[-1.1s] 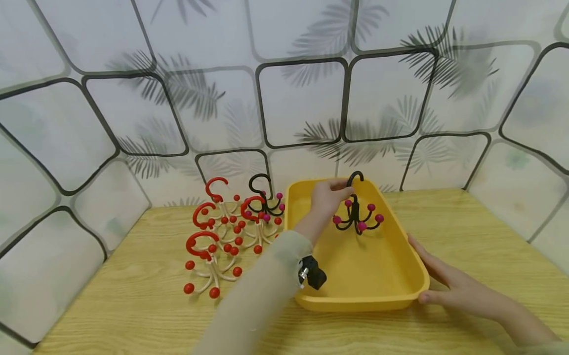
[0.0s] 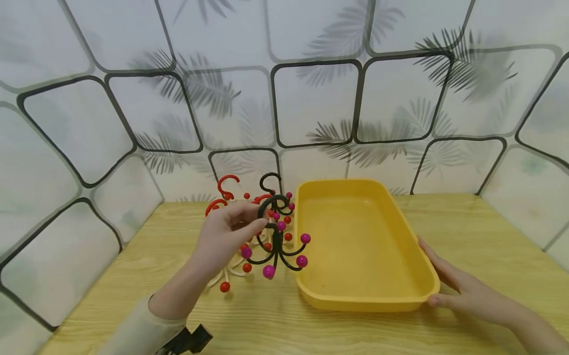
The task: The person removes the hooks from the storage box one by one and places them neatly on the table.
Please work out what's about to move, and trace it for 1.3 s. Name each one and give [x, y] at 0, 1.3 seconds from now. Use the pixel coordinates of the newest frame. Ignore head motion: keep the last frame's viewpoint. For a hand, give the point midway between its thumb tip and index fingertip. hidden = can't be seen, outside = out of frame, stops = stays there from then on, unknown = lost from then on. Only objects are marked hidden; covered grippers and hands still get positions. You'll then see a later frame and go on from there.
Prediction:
black hook with pink ball tips: [276, 242] [264, 265]
left hand: [268, 218] [254, 248]

